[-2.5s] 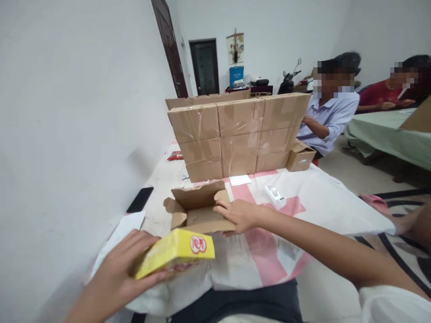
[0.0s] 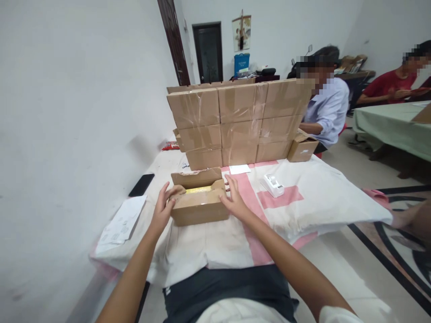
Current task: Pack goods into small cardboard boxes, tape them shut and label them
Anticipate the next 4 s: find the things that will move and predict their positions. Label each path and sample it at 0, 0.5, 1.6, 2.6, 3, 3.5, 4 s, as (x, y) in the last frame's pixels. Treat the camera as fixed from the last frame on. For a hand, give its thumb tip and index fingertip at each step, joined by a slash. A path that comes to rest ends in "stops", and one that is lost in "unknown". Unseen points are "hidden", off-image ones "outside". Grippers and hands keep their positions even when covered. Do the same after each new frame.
left hand: (173, 197)/(169, 183) (177, 196)/(183, 192) (280, 204)/(276, 180) (278, 197)/(266, 172) stops
right hand: (219, 194)/(221, 178) (220, 195)/(216, 181) (277, 179)/(277, 182) (281, 184)/(281, 193) (280, 185)/(283, 193) (277, 187)/(282, 194) (277, 188)/(284, 194)

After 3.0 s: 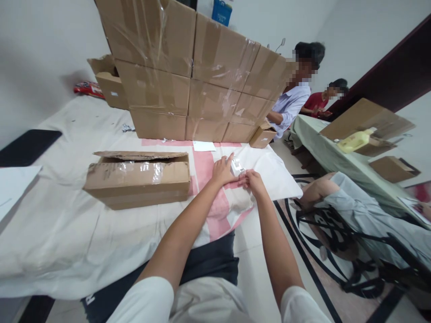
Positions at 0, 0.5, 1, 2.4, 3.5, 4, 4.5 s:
small cardboard box: (140, 180) (140, 180) (140, 180) (150, 180) (153, 179) (130, 175) (114, 167)
left hand: (239, 178)/(233, 153) (240, 178)/(233, 154) (239, 178)/(232, 154) (141, 158)/(140, 168) (163, 162)/(166, 155) (131, 153)/(139, 151) (111, 142)/(120, 142)
right hand: (243, 167)/(244, 175) (240, 169)/(243, 176) (240, 170)/(245, 176) (173, 176)/(166, 163) (172, 176)/(164, 164) (215, 152)/(213, 152) (210, 141)/(210, 143)

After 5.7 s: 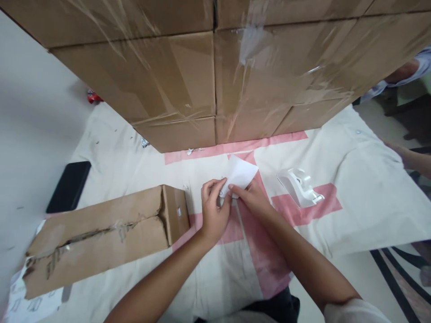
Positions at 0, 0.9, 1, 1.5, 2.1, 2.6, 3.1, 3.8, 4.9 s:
white label sheet: (239, 175) (243, 175) (243, 175) (245, 176) (248, 172) (248, 168) (241, 167) (232, 154) (231, 152)
left hand: (228, 192)/(227, 179) (232, 193)/(232, 185) (230, 193)/(233, 185) (221, 191)/(230, 184) (216, 188)/(223, 192) stops
right hand: (228, 186)/(228, 186) (232, 184)/(236, 189) (231, 185)/(236, 191) (234, 185)/(234, 190) (253, 168)/(258, 163) (254, 171)/(248, 167) (241, 179)/(231, 170) (230, 158)/(234, 148) (219, 191)/(214, 183)

